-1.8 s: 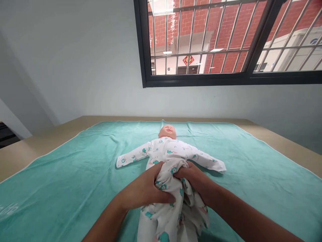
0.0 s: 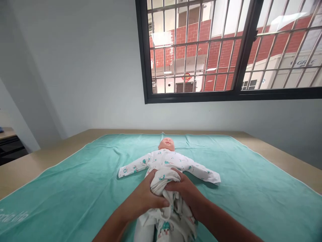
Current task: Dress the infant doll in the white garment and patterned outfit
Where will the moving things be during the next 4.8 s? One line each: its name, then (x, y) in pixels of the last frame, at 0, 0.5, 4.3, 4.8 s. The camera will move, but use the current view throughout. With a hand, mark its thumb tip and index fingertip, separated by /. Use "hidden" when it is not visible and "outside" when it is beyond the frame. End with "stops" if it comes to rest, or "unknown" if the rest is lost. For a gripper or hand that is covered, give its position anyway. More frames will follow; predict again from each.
white patterned baby pants: (169, 205) (164, 187) hidden hidden
left hand: (169, 202)/(169, 172) (158, 189)/(164, 180) unknown
right hand: (166, 188)/(162, 174) (164, 212)/(156, 182) unknown

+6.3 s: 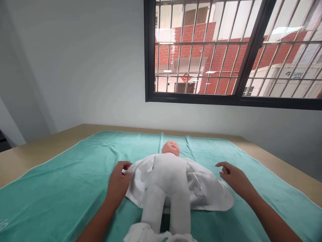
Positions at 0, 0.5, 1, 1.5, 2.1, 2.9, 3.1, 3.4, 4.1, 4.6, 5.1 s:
white patterned baby pants: (153, 236) (160, 223) (165, 210) (164, 199) (167, 182) (168, 185) (169, 184) (171, 182) (171, 180) (173, 179) (171, 184)
white patterned long-sleeved baby top: (192, 185) (205, 167) stops
infant doll: (169, 171) (169, 171) (169, 171) (169, 171) (169, 171) (169, 171) (169, 171) (169, 171) (169, 171) (173, 157) (171, 160)
left hand: (129, 173)/(131, 166) outside (158, 208)/(160, 205) (156, 183)/(157, 170) (158, 161)/(155, 166) unknown
right hand: (221, 174)/(216, 169) (171, 237)/(174, 239) (184, 210)/(182, 207) (182, 201)/(179, 174) (180, 167)/(185, 171) (183, 175)/(193, 184) (188, 182)/(191, 185) (194, 190)/(193, 183) (186, 180)/(193, 182) (185, 179)/(189, 177) (188, 180)/(190, 180)

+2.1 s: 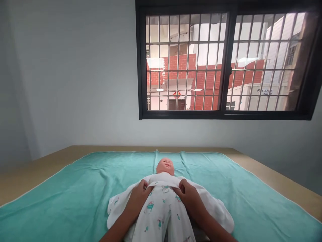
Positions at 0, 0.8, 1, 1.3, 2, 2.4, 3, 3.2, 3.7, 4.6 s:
white patterned baby pants: (162, 210) (163, 214) (164, 212) (166, 210) (166, 207) (168, 206) (166, 212) (167, 214) (167, 212) (165, 200)
right hand: (176, 190)/(181, 194) (178, 199)/(189, 209) (184, 207)/(188, 210) (191, 217)/(189, 209) (182, 205)/(190, 206) (180, 205)/(185, 201) (184, 205)/(186, 204) (186, 199)/(185, 200) (183, 185)/(181, 189) (182, 176)/(182, 182)

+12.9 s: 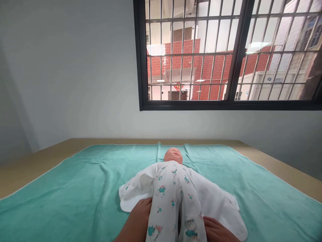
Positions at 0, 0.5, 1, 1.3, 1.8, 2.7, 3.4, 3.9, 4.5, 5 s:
white patterned long-sleeved baby top: (204, 195) (204, 195) (204, 195) (201, 197) (202, 197) (209, 201) (180, 187) (170, 185) (173, 192) (173, 192)
left hand: (161, 213)/(165, 210) (163, 236)/(168, 233) unknown

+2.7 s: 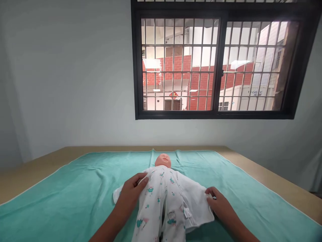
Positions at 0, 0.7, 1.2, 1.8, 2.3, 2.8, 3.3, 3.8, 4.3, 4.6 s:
white patterned long-sleeved baby top: (189, 195) (166, 184) (157, 182) (161, 190) (161, 190) (161, 187) (164, 192) (165, 195) stops
left hand: (149, 178)/(152, 177) (169, 204)/(174, 206) (159, 195)/(164, 197) (151, 168)/(150, 165) (159, 167)/(159, 167) (159, 161)/(161, 164) (161, 163)/(162, 165) (161, 164)/(162, 166) (162, 166)/(161, 163) (162, 167)/(162, 163)
right hand: (209, 200)/(206, 196) (191, 182)/(183, 164) (173, 168)/(170, 170) (165, 167)/(164, 169) (160, 164)/(162, 167) (162, 162)/(162, 165) (164, 162)/(163, 163) (162, 165)/(164, 165) (162, 168)/(162, 166) (163, 165)/(165, 169)

